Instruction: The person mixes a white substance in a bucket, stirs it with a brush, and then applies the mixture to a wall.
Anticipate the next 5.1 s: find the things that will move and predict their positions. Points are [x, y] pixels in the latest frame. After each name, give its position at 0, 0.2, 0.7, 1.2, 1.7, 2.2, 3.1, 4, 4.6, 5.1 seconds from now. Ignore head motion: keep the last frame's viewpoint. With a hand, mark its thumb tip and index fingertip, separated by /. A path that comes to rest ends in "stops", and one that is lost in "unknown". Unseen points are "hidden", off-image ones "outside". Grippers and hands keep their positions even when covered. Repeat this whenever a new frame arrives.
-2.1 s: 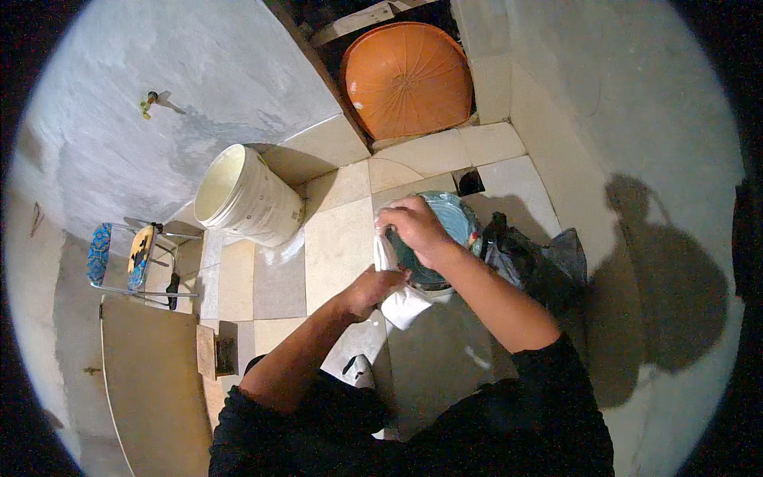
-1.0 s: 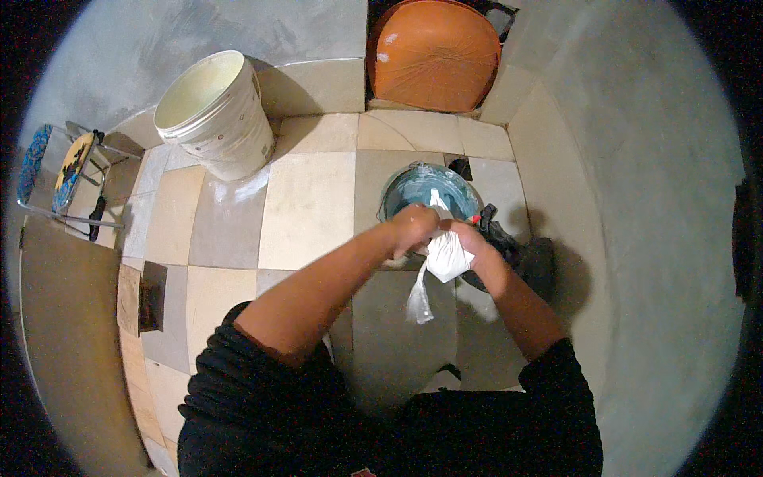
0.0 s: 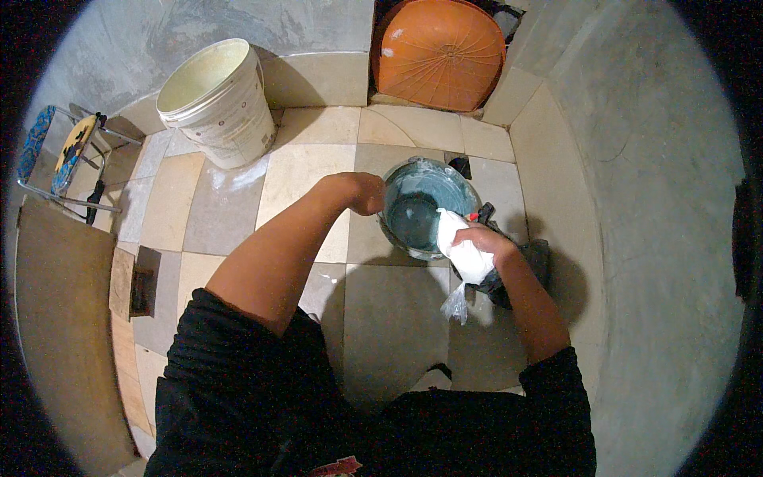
plastic bag of white paste: [467, 253] [469, 253] [463, 253] [469, 249] [464, 231] [455, 226] [453, 225] [454, 225] [469, 224] [483, 216]
left hand: [378, 210]/[377, 202] [375, 210]/[374, 203] [373, 217]/[375, 209] [375, 209]/[373, 209] [368, 215]/[369, 205] [370, 214]/[373, 208] [367, 213]/[370, 207] [368, 214]/[372, 206] [357, 203]/[362, 202] [312, 191]/[320, 175]
right hand: [453, 240]/[448, 238] [457, 244]/[451, 241] [452, 247]/[448, 245] [453, 246]/[454, 237] [466, 232]/[467, 217] [460, 231]/[462, 216] [457, 233]/[459, 219] [460, 233]/[460, 220] [469, 222]/[465, 211] [486, 215]/[482, 202]

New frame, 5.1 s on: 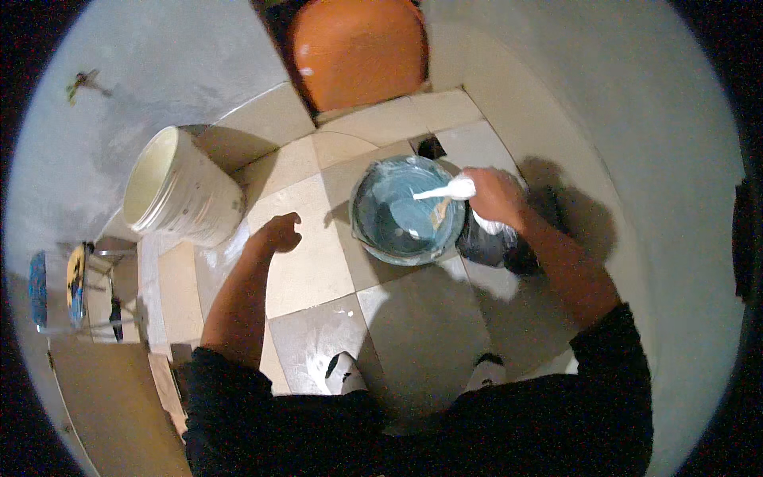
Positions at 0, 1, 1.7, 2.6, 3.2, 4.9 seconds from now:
plastic bag of white paste: [470, 194] [469, 203] [467, 211] [451, 217] [438, 221] [430, 221]
left hand: [295, 237]/[298, 218] [326, 249]/[352, 223] [338, 254]/[356, 225] [350, 256]/[365, 226] stops
right hand: [472, 192]/[464, 181] [479, 202]/[468, 191] [466, 215]/[465, 204] [453, 218]/[445, 202] [427, 229]/[445, 215] [427, 220]/[439, 214]

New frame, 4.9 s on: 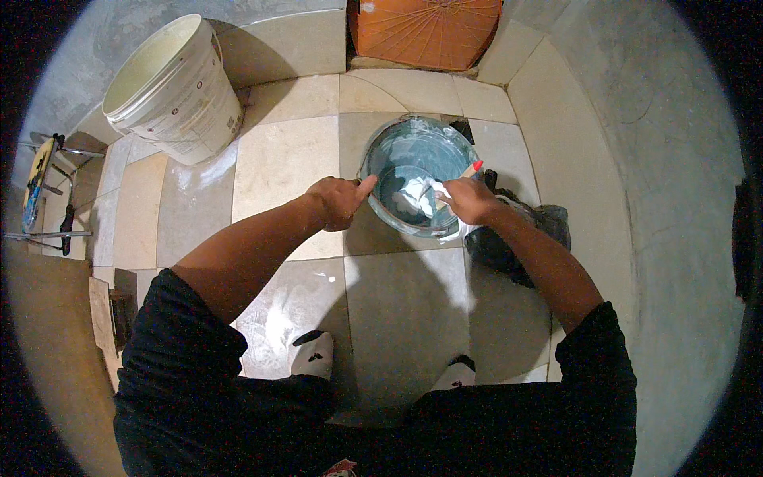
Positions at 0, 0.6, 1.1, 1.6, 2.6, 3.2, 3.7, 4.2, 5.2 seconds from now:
plastic bag of white paste: [439, 198] [429, 200] [423, 192] [416, 195] [412, 197] [416, 191] [454, 214] [446, 227] [428, 246]
left hand: [347, 210]/[367, 179] [346, 200]/[364, 172] [348, 198]/[364, 171] [350, 201]/[367, 172] [346, 203]/[368, 170] [344, 203]/[370, 170] [363, 191]/[372, 175] [430, 206]/[439, 187] [449, 246]/[447, 219]
right hand: [437, 196]/[449, 194] [426, 198]/[440, 201] [424, 189]/[431, 192] [414, 191]/[421, 193] [414, 197]/[416, 196] [415, 189]/[423, 189] [443, 189]/[445, 191] [451, 210]/[445, 198] [464, 220]/[461, 192]

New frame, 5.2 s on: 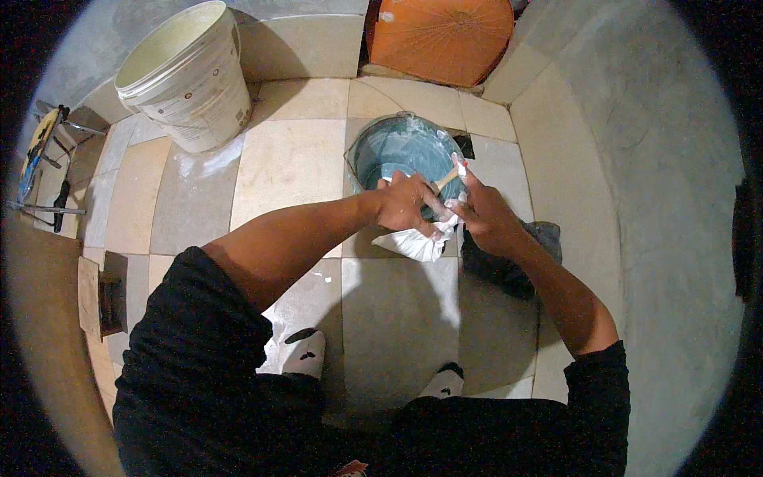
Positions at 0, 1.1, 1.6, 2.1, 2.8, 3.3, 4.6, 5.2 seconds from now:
plastic bag of white paste: [417, 240] [385, 237] [387, 237] [387, 235] [383, 230] [384, 230] [412, 249] [495, 251]
wooden paintbrush with red tip: [446, 180] [411, 185] [410, 193] [411, 193] [408, 187] [417, 185] [434, 184] [434, 184]
left hand: [439, 239]/[436, 215] [395, 228]/[393, 219] [396, 227]/[393, 220] [395, 225]/[390, 216] [386, 220]/[380, 210] [387, 222]/[383, 215] [428, 238]/[420, 238] [506, 241]/[498, 237]
right hand: [453, 211]/[451, 186] [437, 184]/[433, 180] [420, 196]/[427, 184] [418, 198]/[429, 190] [416, 187]/[421, 178] [426, 184]/[428, 178] [454, 229]/[446, 220] [524, 233]/[518, 237]

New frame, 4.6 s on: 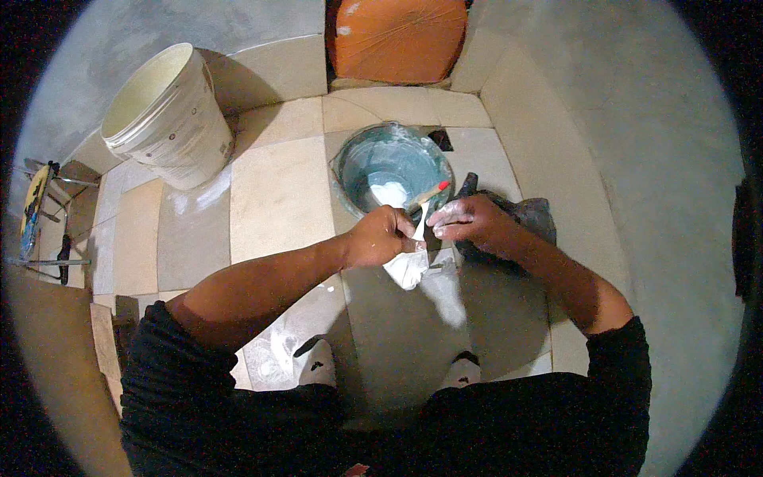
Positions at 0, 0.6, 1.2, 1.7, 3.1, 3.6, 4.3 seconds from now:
plastic bag of white paste: [408, 261] [488, 253] [492, 222] [504, 199] [520, 189] [515, 191] hidden
small blue-gray bucket: [393, 174] [393, 174] [393, 174] [393, 174] [393, 174] [378, 173] [134, 210]
left hand: [422, 250]/[414, 250] [498, 243]/[489, 239] [485, 214]/[491, 185] [445, 238]/[467, 214] [417, 201]/[429, 169] [317, 208]/[291, 176] [124, 260]/[134, 247]
right hand: [445, 241]/[436, 231] [513, 236]/[509, 238] [528, 199]/[526, 200] [546, 166]/[544, 167] [488, 211]/[492, 200] [424, 185]/[429, 173] [201, 166]/[200, 140]

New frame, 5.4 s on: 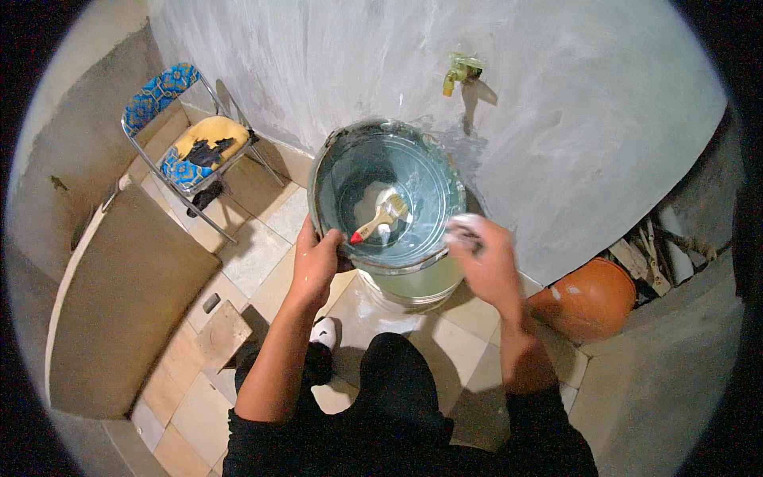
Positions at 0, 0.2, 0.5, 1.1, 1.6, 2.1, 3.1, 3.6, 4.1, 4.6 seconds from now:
small blue-gray bucket: [386, 196] [399, 188] [409, 182] [424, 170] [421, 172] stops
wooden paintbrush with red tip: [378, 221] [380, 216] [412, 197] [446, 182] stops
yellow-green water tap: [459, 72] [459, 72] [459, 72] [459, 72] [454, 81] [457, 83] [449, 80] [443, 82] [452, 78] [449, 75]
left hand: [341, 233]/[337, 210] [364, 216]/[360, 199] [373, 200]/[371, 186] [389, 191]/[383, 175] [386, 191]/[381, 180] [386, 194]/[382, 181] [391, 203]/[381, 190] stops
right hand: [452, 243]/[448, 223] [405, 233]/[388, 213] [418, 207]/[413, 193] [477, 101]/[487, 92] [451, 59]/[454, 62] [452, 61]/[455, 63] [443, 59]/[454, 60] [448, 60]/[449, 62] [446, 62]/[457, 64] [441, 63]/[457, 64]

